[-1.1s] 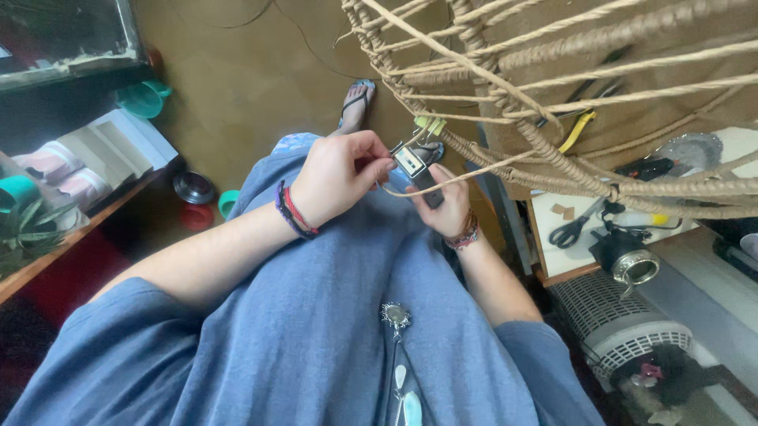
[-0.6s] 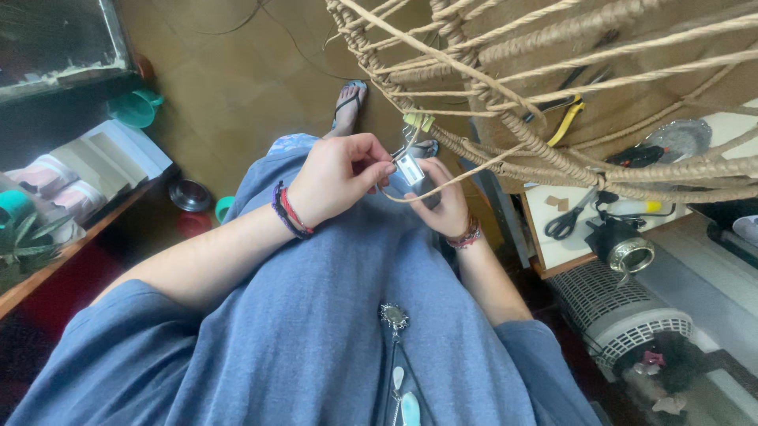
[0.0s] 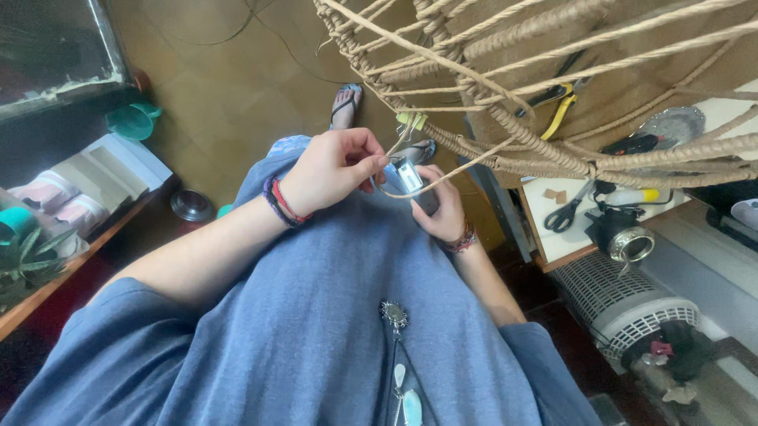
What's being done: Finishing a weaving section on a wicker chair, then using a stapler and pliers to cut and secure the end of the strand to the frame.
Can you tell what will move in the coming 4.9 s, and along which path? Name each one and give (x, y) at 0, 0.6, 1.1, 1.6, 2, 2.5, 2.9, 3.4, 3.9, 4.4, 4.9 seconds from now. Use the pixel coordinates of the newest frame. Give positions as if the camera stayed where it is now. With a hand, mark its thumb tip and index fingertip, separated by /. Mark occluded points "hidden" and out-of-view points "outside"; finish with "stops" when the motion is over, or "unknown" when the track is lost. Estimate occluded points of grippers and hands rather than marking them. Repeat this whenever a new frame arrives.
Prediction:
black and metal stapler: (416, 186) (482, 237) (571, 290) (623, 294) (632, 284) (610, 271) (528, 240) (416, 236) (382, 169) (378, 198) (371, 190)
slim black snips: (568, 64) (568, 64) (568, 64) (568, 64) (568, 64) (568, 64) (568, 64) (570, 79) (571, 94) (573, 107) (450, 201)
loose tan weaving strand: (426, 188) (432, 191) (410, 200) (410, 200) (410, 200) (410, 200) (410, 200) (410, 200) (410, 200) (410, 200) (417, 205)
left hand: (383, 164)/(386, 168) (397, 159)/(395, 156) (567, 296)/(590, 276) (665, 332)/(657, 298) (697, 312)/(670, 290) (680, 314)/(661, 292) (496, 269)/(485, 265) (416, 232)/(428, 216) (378, 182)/(388, 161) (388, 195)/(390, 185) (409, 168)/(404, 143)
right hand: (410, 200)/(413, 170) (461, 229)/(455, 207) (526, 271)/(514, 243) (565, 267)/(555, 249) (571, 272)/(569, 242) (552, 274)/(538, 237) (502, 251)/(484, 228) (439, 240)/(420, 228) (557, 75)/(580, 67) (563, 132)/(566, 131) (453, 211)/(450, 193)

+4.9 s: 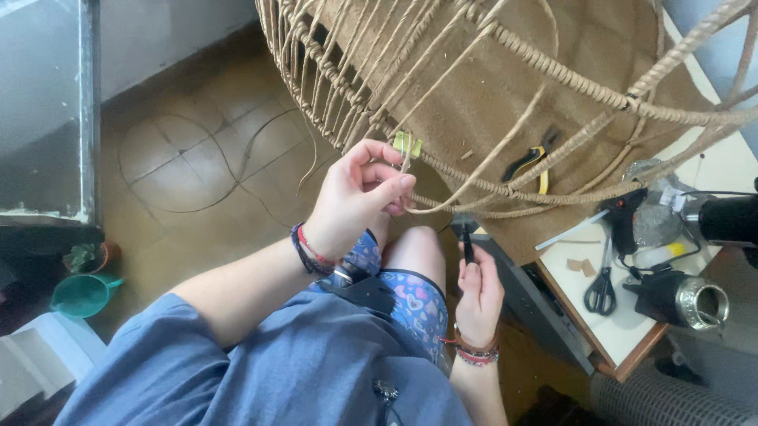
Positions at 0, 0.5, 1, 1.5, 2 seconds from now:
slim black snips: (468, 245) (434, 192) (374, 223) (404, 200) (395, 195)
loose tan weaving strand: (434, 209) (399, 201) (386, 244) (359, 195) (362, 203)
left hand: (411, 180)/(398, 161) (377, 178)/(383, 174) (382, 186)/(383, 175) (365, 169)/(367, 166) (367, 170)/(365, 158)
right hand: (475, 263)/(463, 245) (446, 205)/(441, 193) (388, 249)/(379, 244) (420, 222)/(421, 210) (414, 218)/(417, 201)

